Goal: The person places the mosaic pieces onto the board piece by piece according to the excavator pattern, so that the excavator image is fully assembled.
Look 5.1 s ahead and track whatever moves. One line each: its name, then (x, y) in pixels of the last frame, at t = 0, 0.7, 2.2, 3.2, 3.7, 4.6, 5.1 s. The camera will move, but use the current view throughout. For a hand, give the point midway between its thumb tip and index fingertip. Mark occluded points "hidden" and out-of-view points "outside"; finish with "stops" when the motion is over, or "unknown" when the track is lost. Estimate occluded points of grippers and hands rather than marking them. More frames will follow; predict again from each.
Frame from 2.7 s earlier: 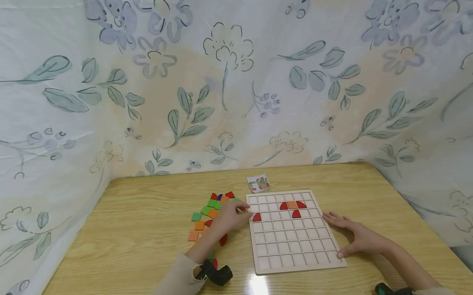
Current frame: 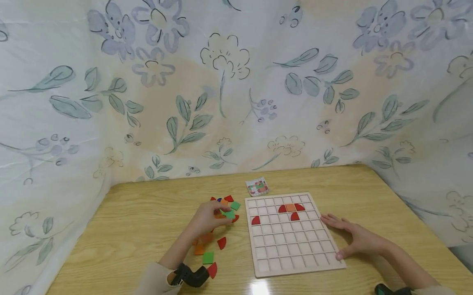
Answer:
green square tile: (230, 215) (263, 217) stops
left hand: (234, 218) (267, 220) (255, 209) (197, 230) (194, 240) (198, 243) (193, 239)

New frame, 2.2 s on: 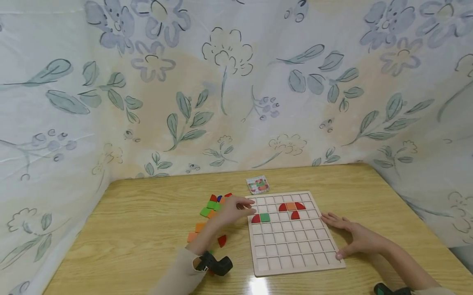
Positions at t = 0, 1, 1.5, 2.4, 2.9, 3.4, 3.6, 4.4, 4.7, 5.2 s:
orange square tile: (192, 237) (192, 237) (192, 237) (193, 240) (188, 236) (205, 229) (217, 226) (263, 211) (271, 213) (275, 218)
left hand: (256, 208) (196, 229) (193, 239) (197, 242) (192, 238) (208, 232) (220, 229) (268, 213) (276, 215) (280, 222)

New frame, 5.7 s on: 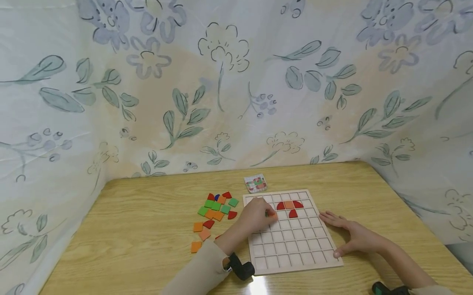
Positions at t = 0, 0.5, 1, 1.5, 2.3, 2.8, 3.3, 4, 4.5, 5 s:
green square tile: (225, 209) (225, 209) (225, 209) (225, 209) (224, 210) (223, 207) (223, 202) (247, 207) (267, 213) (281, 213)
left hand: (277, 218) (260, 209) (232, 202) (231, 210) (229, 212) (227, 209) (229, 205) (254, 210) (273, 216) (285, 216)

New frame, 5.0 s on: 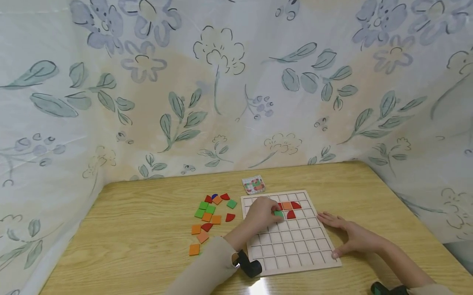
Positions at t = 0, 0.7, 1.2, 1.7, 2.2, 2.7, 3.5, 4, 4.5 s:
green square tile: (231, 204) (231, 204) (231, 204) (231, 204) (231, 204) (231, 204) (231, 204) (233, 203) (241, 199)
left hand: (283, 218) (285, 221) (280, 216) (242, 204) (233, 199) (234, 197) (235, 205) (237, 205) (245, 201)

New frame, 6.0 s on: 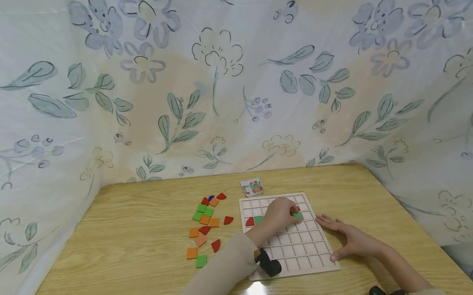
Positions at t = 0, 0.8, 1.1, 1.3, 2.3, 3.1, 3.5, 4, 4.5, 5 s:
small blue tile: (211, 197) (211, 197) (211, 197) (211, 197) (211, 197) (213, 196) (214, 196) (214, 192) (244, 198) (295, 212)
left hand: (302, 219) (303, 218) (295, 208) (278, 200) (212, 197) (213, 195) (214, 195) (216, 193) (246, 199) (297, 211)

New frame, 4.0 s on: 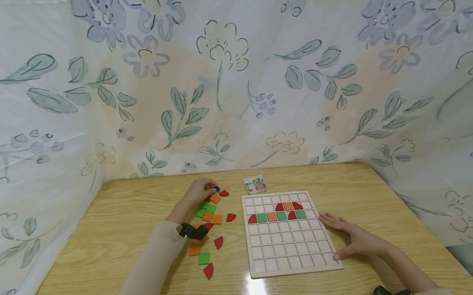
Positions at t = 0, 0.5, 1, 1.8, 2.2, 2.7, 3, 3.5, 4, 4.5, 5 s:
small blue tile: (217, 188) (247, 196) (299, 210) (313, 212) stops
left hand: (219, 190) (249, 196) (301, 209) (315, 211) (316, 209) (316, 211) (317, 212) (318, 211) (290, 199) (226, 187) (204, 194)

